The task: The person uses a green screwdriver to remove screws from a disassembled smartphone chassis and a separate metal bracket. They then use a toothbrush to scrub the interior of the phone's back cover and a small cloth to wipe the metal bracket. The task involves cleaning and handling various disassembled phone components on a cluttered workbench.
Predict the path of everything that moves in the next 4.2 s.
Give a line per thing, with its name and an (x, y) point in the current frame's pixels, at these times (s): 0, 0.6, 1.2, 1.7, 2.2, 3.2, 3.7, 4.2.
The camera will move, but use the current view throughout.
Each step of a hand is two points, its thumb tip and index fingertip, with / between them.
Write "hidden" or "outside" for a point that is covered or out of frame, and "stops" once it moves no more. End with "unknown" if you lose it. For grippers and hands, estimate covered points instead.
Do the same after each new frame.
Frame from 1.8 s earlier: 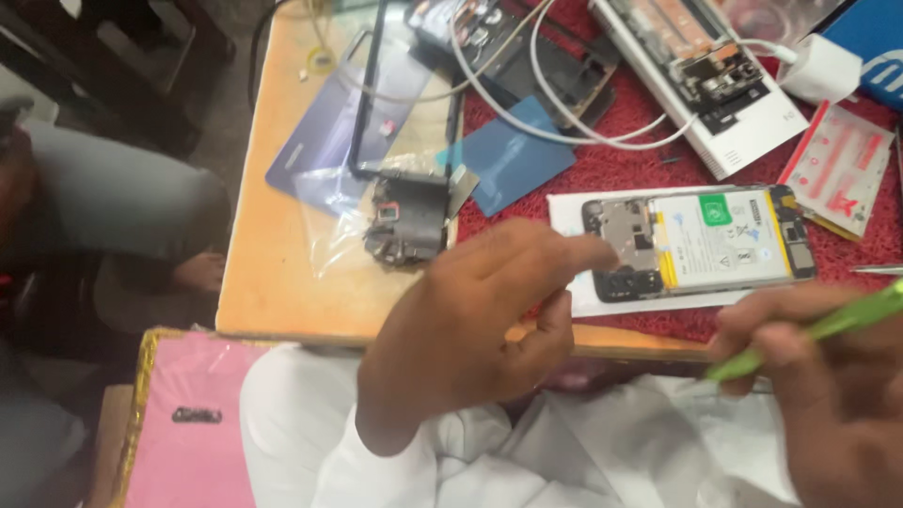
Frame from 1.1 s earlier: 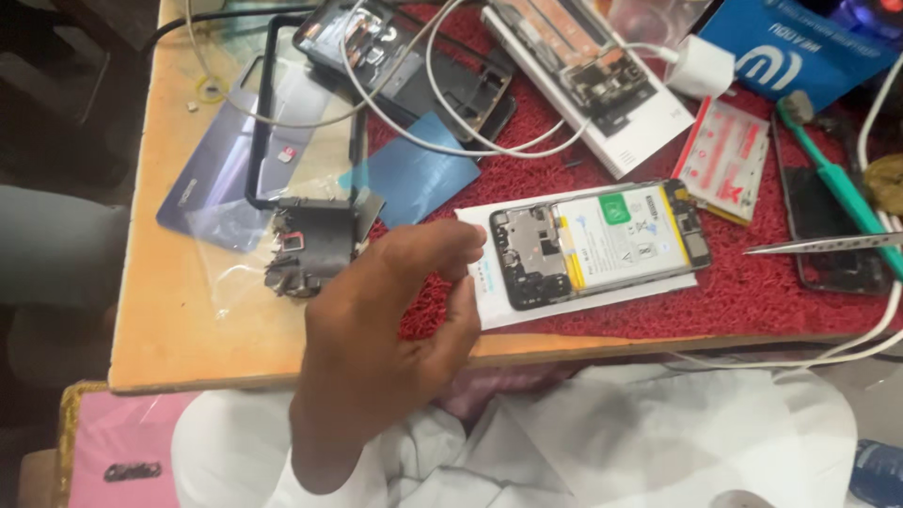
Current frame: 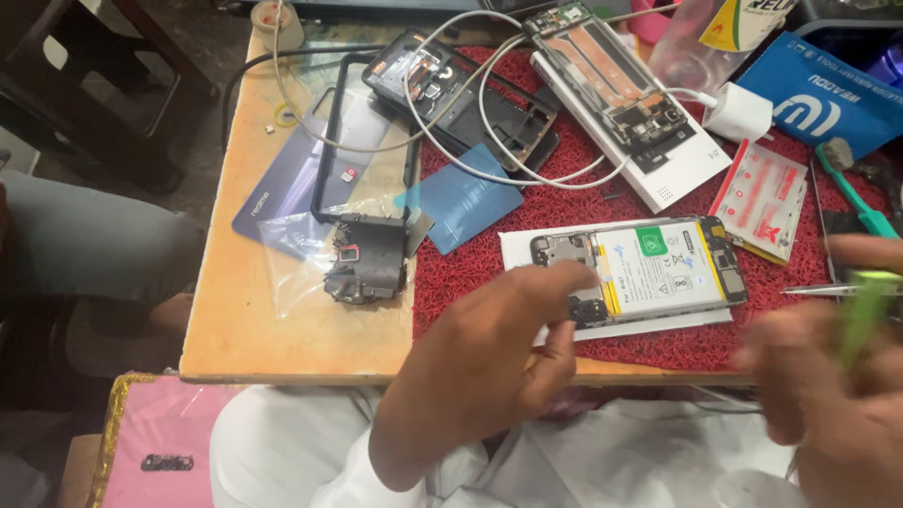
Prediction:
green screwdriver: (861, 325) (670, 316) (633, 283) (644, 243) (634, 199) (616, 310) (595, 292) (591, 284)
left hand: (564, 327)/(581, 275) (605, 362)/(622, 314) (529, 287)/(521, 273) (448, 290)/(448, 260) (501, 330)/(490, 264) (520, 333)/(503, 356) (504, 302)/(490, 342) (511, 313)/(497, 353)
right hand: (789, 329)/(782, 335) (623, 330)/(616, 308) (563, 292)/(574, 270) (616, 261)/(676, 135) (618, 223)/(645, 118) (586, 304)/(581, 299) (570, 290)/(565, 283) (567, 284)/(562, 277)

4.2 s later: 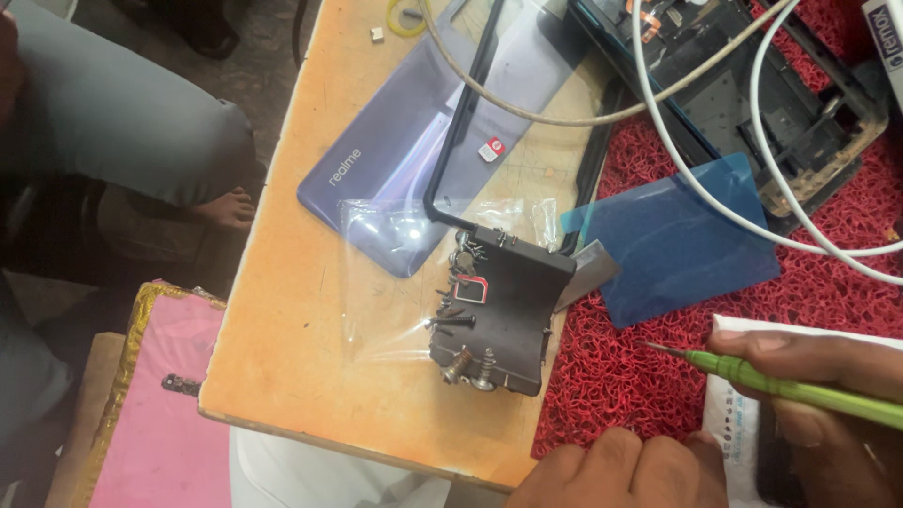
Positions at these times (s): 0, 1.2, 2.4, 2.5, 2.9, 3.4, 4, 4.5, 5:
green screwdriver: (815, 395) (829, 383) (818, 409) (814, 408) (810, 396) (820, 390) (813, 403) (830, 282) (833, 273)
left hand: (683, 425)/outside (695, 437)/(653, 494) (648, 432)/(611, 361) (642, 439)/(612, 364) (652, 449)/(613, 360) (654, 461)/(611, 362) (647, 449)/(610, 361) (639, 446)/(614, 362) (661, 476)/(613, 378)
right hand: (770, 380)/(751, 354) (790, 378)/(767, 349) (740, 404)/(739, 366) (729, 396)/(733, 361) (743, 368)/(753, 342) (750, 369)/(750, 343) (746, 369)/(746, 344) (766, 313)/(757, 281) (780, 292)/(846, 235)

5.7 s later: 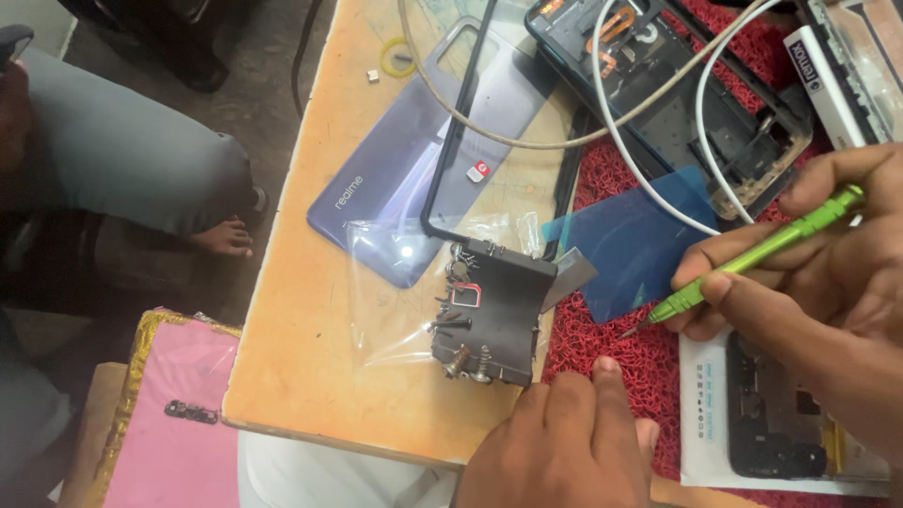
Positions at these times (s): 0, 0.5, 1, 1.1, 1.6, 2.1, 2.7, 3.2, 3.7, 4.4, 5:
green screwdriver: (748, 260) (731, 249) (712, 255) (709, 252) (699, 261) (706, 264) (705, 267) (703, 266) (700, 266) (701, 256) (647, 238)
left hand: (642, 435)/(596, 365) (644, 453)/(604, 365) (637, 471)/(601, 366) (643, 463)/(607, 367) (634, 422)/(618, 376) (643, 446)/(634, 389) (658, 416)/(644, 394) (614, 441)/(648, 387) (643, 437)/(658, 399) (656, 440)/(668, 392) outside
right hand: (733, 263)/(790, 210) (716, 266)/(766, 200) (697, 250)/(737, 197) (692, 250)/(735, 197) (690, 253)/(733, 200) (697, 259)/(736, 201) (698, 256)/(736, 202) (698, 251)/(733, 195) (703, 249)/(731, 192) (705, 230)/(723, 187) (682, 210)/(688, 150)

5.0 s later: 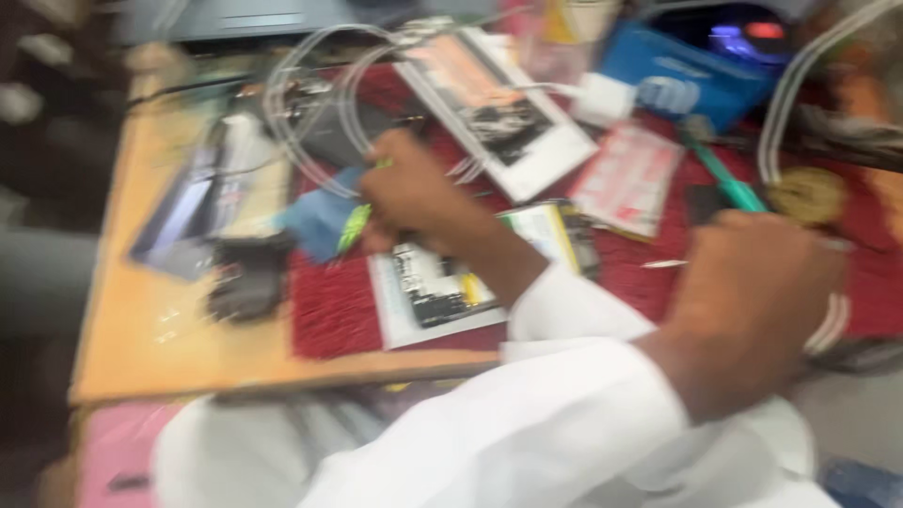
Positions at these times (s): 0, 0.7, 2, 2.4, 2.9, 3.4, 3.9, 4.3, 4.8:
green screwdriver: (361, 214) (377, 211) (385, 205) (379, 201) (381, 203) (380, 201) (376, 202) (390, 179) (367, 230)
metal tweezers: (674, 264) (204, 333) (230, 291) (234, 304) (256, 327) (259, 334) (269, 333) stops
left hand: (727, 239)/(726, 226) (254, 314)/(240, 295) (272, 271)/(259, 271) (278, 279)/(264, 278) (296, 290)/(277, 287) (295, 315)/(289, 303) (302, 308)/(298, 301) stops
right hand: (362, 191)/(365, 157) (379, 194)/(390, 170) (384, 184)/(392, 215) (377, 187)/(385, 205) (379, 184)/(386, 190) (378, 187)/(384, 207) (372, 185)/(381, 189) (397, 155)/(400, 171) (379, 219)/(382, 182)

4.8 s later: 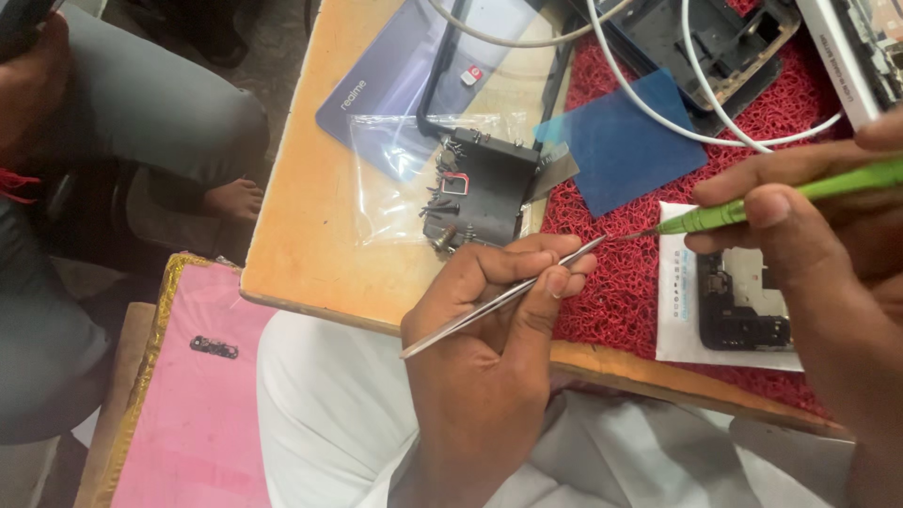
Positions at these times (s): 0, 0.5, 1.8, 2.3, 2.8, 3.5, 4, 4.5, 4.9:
green screwdriver: (783, 202) (798, 266) (701, 94) stops
metal tweezers: (504, 298) (498, 290) (526, 313) (808, 86) (735, 231) (734, 253) (743, 257) (740, 227) (738, 241)
left hand: (557, 276)/(554, 268) (552, 277)/(547, 266) (564, 275)/(499, 222) (634, 309)/(615, 235) (608, 271)/(604, 259) (625, 305)/(589, 252) (619, 305)/(582, 252) stops
right hand: (771, 180)/(803, 114) (857, 209)/(805, 248) (666, 206)/(649, 133) (741, 133)/(742, 100) (689, 244)/(702, 204) (686, 255)/(717, 220) (683, 262)/(711, 257) (691, 239)/(704, 202) (699, 248)/(719, 210)

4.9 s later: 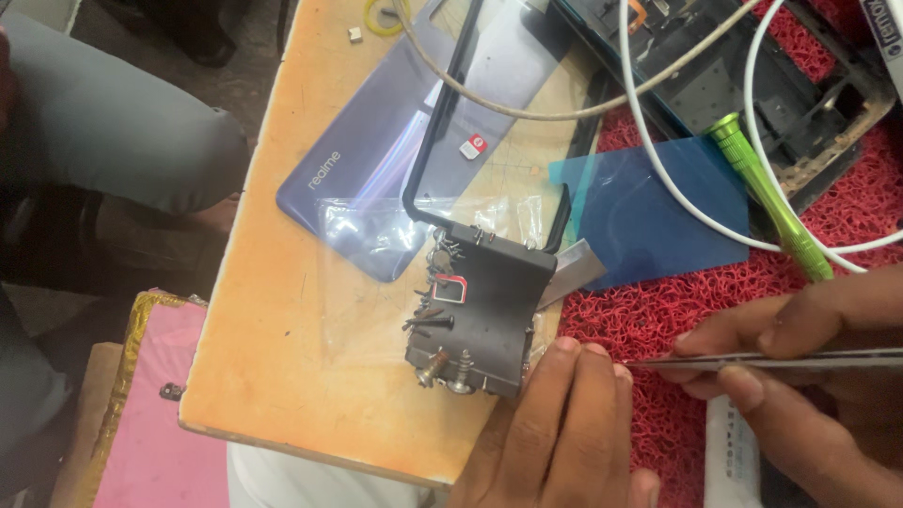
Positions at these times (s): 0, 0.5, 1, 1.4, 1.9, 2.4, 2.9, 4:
metal tweezers: (797, 363) (800, 394) (803, 401) (803, 379) (803, 384) (802, 389) (798, 375) (803, 427)
left hand: (649, 458)/(604, 368) (646, 454)/(604, 369) (651, 452)/(608, 365) (652, 451)/(608, 362) (647, 453)/(606, 367) (643, 455)/(609, 370) (642, 455)/(606, 369) (636, 423)/(619, 412)
right hand: (745, 361)/(773, 319) (739, 371)/(736, 361) (738, 381)/(748, 377) (749, 369)/(783, 322) (743, 369)/(775, 332) (749, 382)/(782, 343) (747, 364)/(781, 314) (764, 422)/(789, 374)

